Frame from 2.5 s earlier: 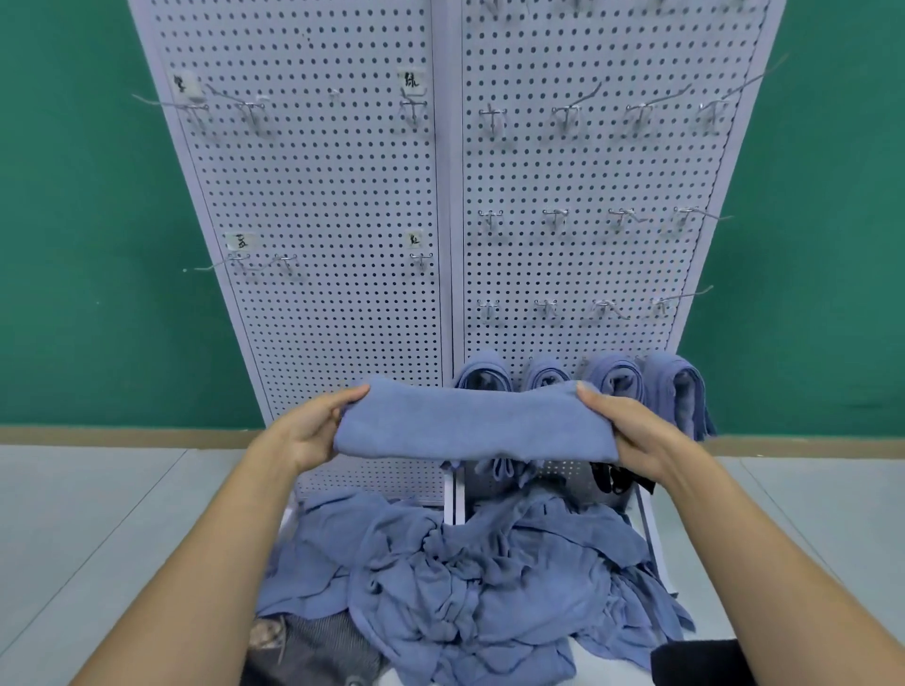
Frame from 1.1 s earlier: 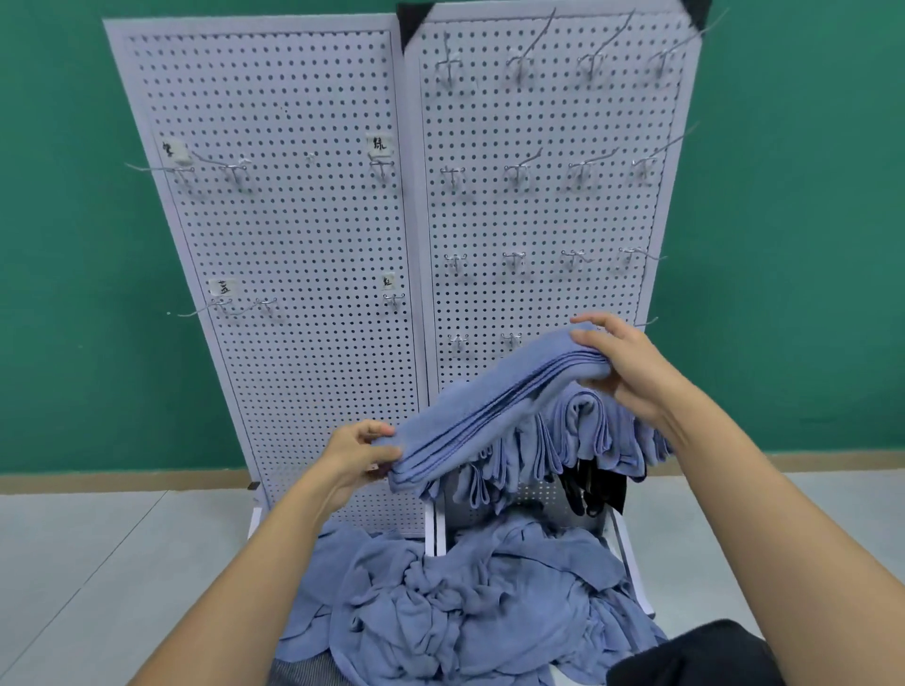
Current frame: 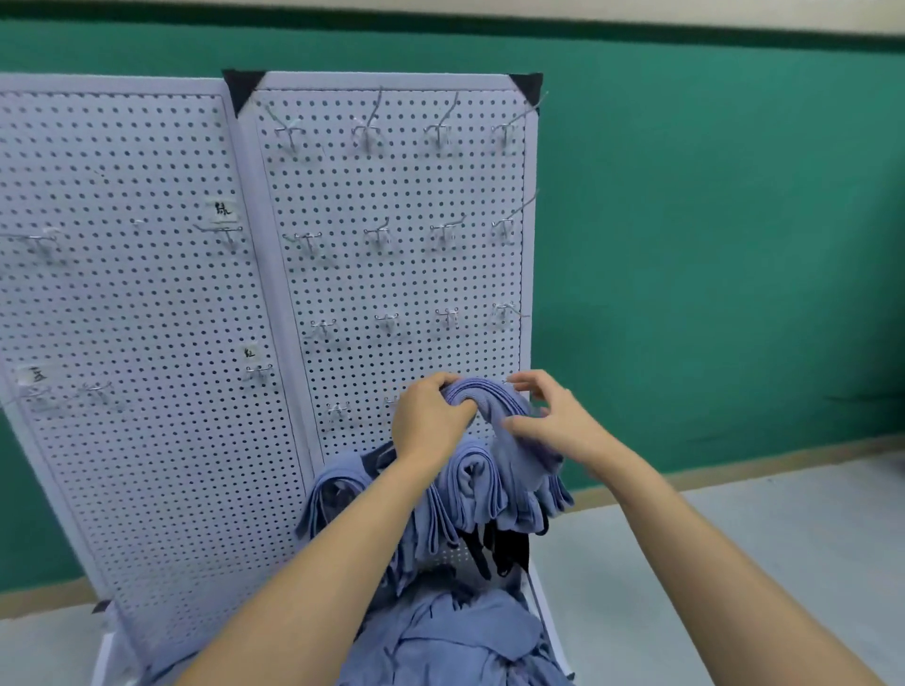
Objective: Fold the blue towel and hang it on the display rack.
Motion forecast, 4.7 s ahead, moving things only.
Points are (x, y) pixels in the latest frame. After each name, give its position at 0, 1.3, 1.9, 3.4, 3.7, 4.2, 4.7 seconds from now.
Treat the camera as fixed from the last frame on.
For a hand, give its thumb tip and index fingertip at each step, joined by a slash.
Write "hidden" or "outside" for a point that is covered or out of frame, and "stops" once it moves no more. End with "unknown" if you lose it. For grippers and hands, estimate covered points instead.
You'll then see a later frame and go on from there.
blue towel: (488, 403) (536, 370) (526, 390) (518, 392) stops
blue towel: hidden hidden hidden outside outside (335, 536) (351, 640)
left hand: (469, 396)/(470, 386) (511, 380)/(516, 366) (513, 410)/(499, 367) outside (373, 661)/(365, 660) (326, 460)/(330, 477) (370, 600)/(365, 553)
right hand: (504, 423)/(506, 382) (550, 382)/(539, 364) (535, 410)/(534, 395) outside (388, 636)/(379, 636) (340, 564)/(335, 541) (366, 484)/(358, 496)

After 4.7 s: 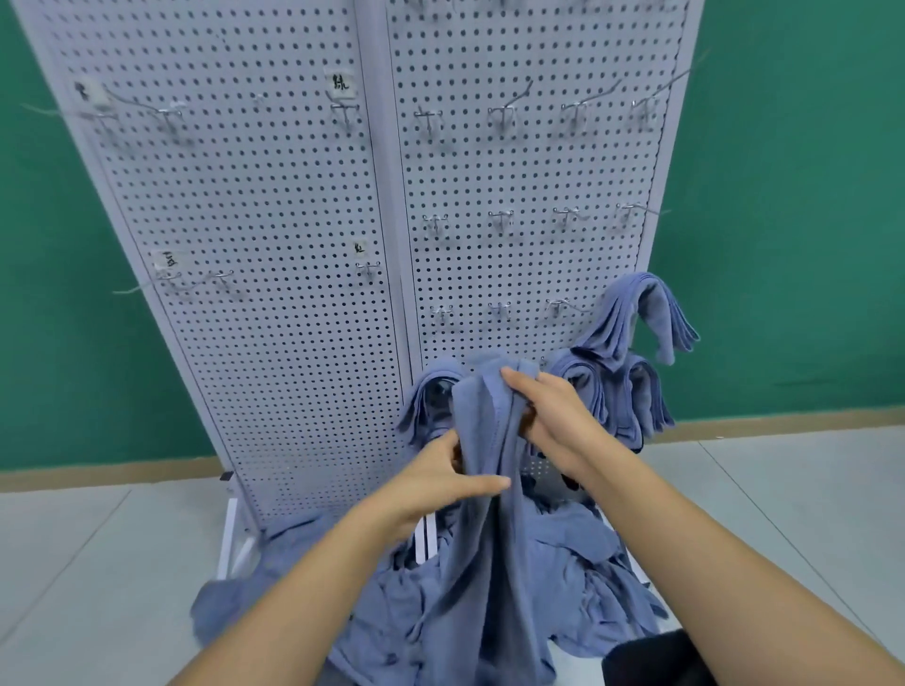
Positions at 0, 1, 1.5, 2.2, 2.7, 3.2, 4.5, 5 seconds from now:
blue towel: (489, 509) (465, 517) (453, 516) (449, 556) (456, 536) (448, 528) (456, 504) (452, 516)
left hand: (511, 475)/(495, 437) (431, 408)/(439, 411) (302, 414)/(311, 432) (371, 436)/(380, 459) (349, 438)/(361, 419) (320, 441)/(319, 427) (341, 411)/(343, 422) (438, 402)/(444, 400)
right hand: (500, 371)/(487, 383) (483, 409)/(480, 421) (575, 393)/(567, 403) (521, 435)/(517, 444) (539, 422)/(526, 426) (550, 417)/(568, 416) (544, 386)/(560, 403) (453, 407)/(452, 407)

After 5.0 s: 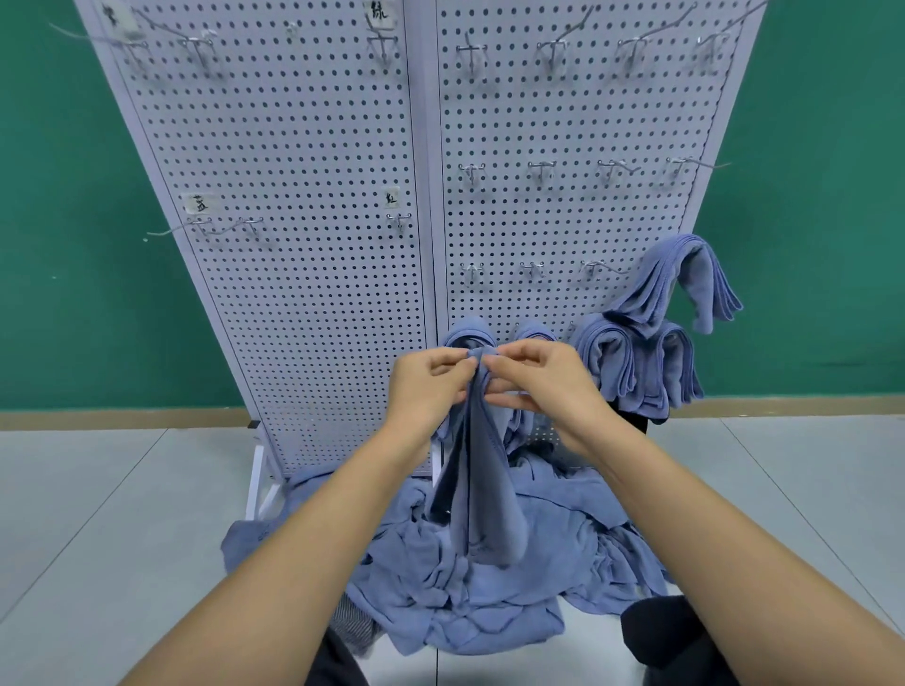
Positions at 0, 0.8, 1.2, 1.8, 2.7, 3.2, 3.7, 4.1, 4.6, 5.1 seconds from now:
blue towel: (482, 467) (498, 468) (511, 458) (513, 459) (481, 319) (447, 422) (430, 376) (432, 383) (478, 353) (514, 294)
left hand: (472, 355)/(477, 354) (436, 372)/(444, 384) (478, 388)/(473, 380) (475, 364)/(479, 359) (373, 355)/(386, 363) (330, 398)/(332, 405) (293, 385)/(306, 371) (280, 363)/(305, 379) (376, 372)/(383, 382) (389, 421)/(418, 406)
right hand: (488, 359)/(486, 361) (513, 381)/(531, 381) (529, 386)/(546, 384) (518, 362)/(543, 384) (587, 186)/(579, 210) (553, 365)/(565, 395) (566, 379)/(558, 371) (573, 354)/(574, 370) (582, 259)/(589, 238) (573, 160)/(586, 139)

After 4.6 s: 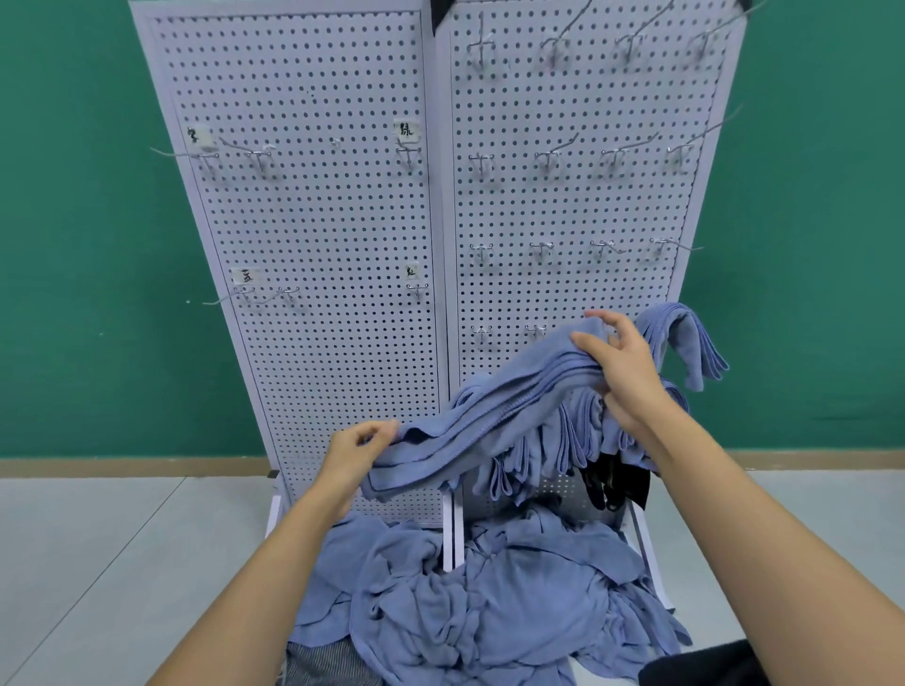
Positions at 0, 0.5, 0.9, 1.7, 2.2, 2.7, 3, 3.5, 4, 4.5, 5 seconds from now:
blue towel: (488, 412) (519, 360) (544, 319) (602, 361) (626, 314) (608, 346) (609, 355) (606, 353) (600, 365) stops
blue towel: (530, 597) (530, 597) (530, 597) (530, 597) (530, 597) (530, 597) (530, 597) (530, 597) (530, 597) (530, 597) (545, 629)
left hand: (397, 428)/(403, 436) (407, 472)/(433, 458) (580, 382)/(505, 339) (586, 345)/(577, 334) (599, 316)/(602, 307) (592, 350)/(571, 327) (589, 371)/(576, 364) (588, 374)/(575, 362) (564, 430)/(554, 424) (486, 571)/(495, 559) (519, 554)/(526, 541)
right hand: (576, 332)/(581, 314) (564, 256)/(574, 239) (553, 263)/(563, 249) (593, 383)/(600, 350) (651, 309)/(652, 297) (619, 358)/(630, 345) (628, 370)/(634, 374) (627, 379)/(631, 386) (619, 438)/(628, 423) (569, 572)/(566, 565) (573, 560)/(563, 544)

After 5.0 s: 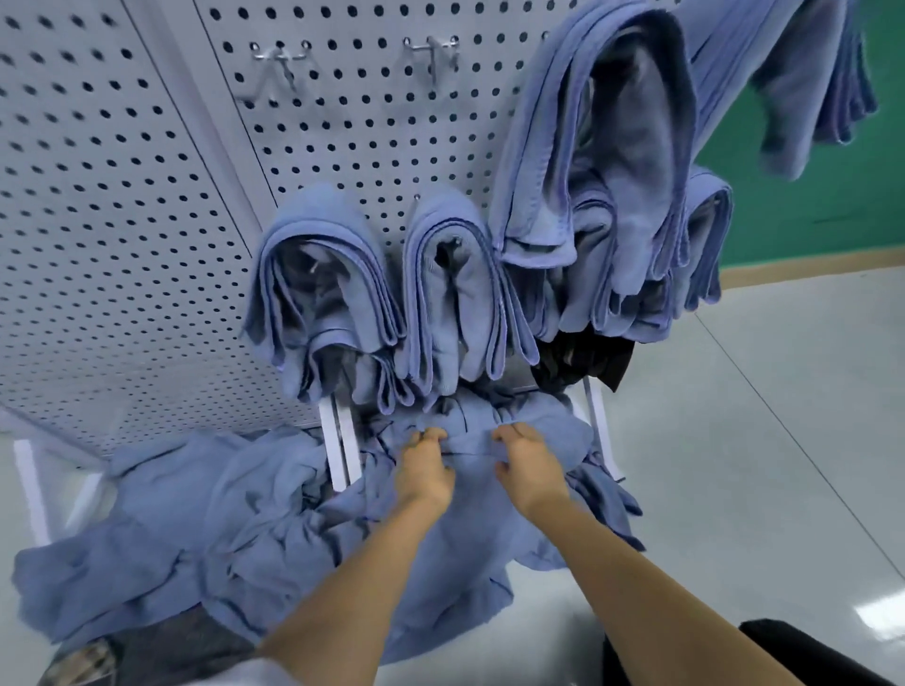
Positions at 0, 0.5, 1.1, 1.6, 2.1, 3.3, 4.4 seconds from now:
blue towel: (474, 509) (462, 507) (414, 481) (403, 491) (333, 372) (390, 409) (378, 415)
left hand: (435, 464)/(445, 442) (449, 456)/(452, 463) (426, 456)/(375, 430) (389, 615)/(370, 517) outside outside outside
right hand: (511, 462)/(497, 439) (507, 467)/(501, 469) (457, 438)/(489, 451) (288, 360)/(227, 339) (416, 344)/(399, 427) (674, 169)/(620, 207) (625, 311)/(614, 271)

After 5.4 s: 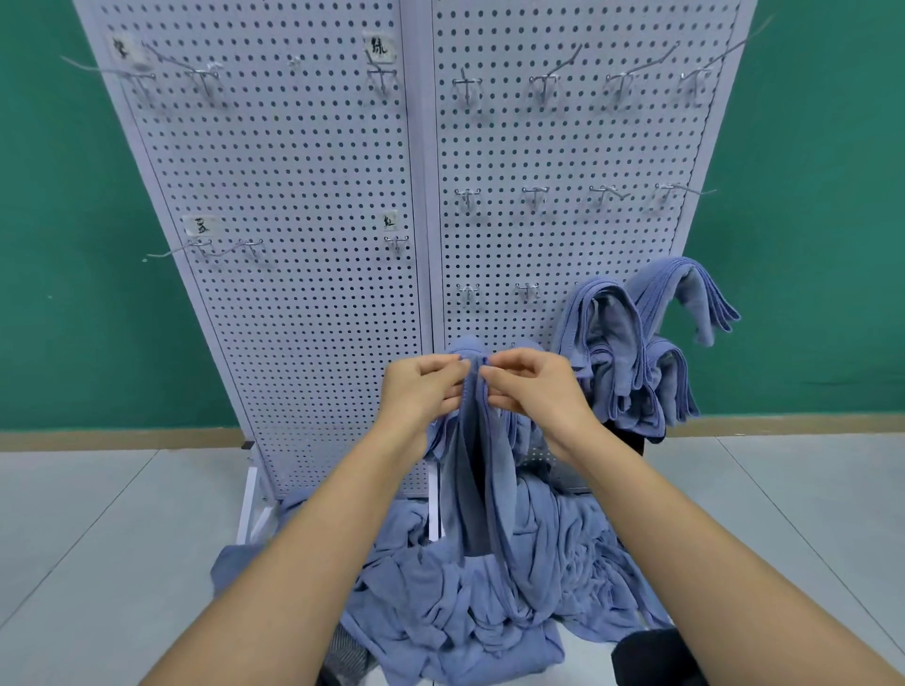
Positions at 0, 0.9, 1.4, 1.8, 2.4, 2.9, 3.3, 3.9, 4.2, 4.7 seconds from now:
blue towel: (484, 467) (491, 467) (483, 452) (548, 461) (504, 368) (459, 416) (459, 370) (472, 380) (489, 374) (520, 346)
left hand: (468, 361)/(469, 362) (438, 372)/(449, 375) (479, 361)/(492, 364) (469, 398)/(464, 391) (414, 395)/(423, 415) (357, 393)/(365, 405) (335, 377)/(353, 360) (383, 369)/(353, 377) (393, 424)/(404, 399) (532, 401)/(493, 354)
right hand: (483, 369)/(483, 364) (510, 372)/(519, 377) (503, 399)/(536, 407) (515, 350)/(543, 367) (575, 269)/(560, 285) (564, 393)/(554, 397) (583, 373)/(567, 361) (584, 353)/(582, 354) (576, 317)/(571, 301) (536, 293)/(544, 286)

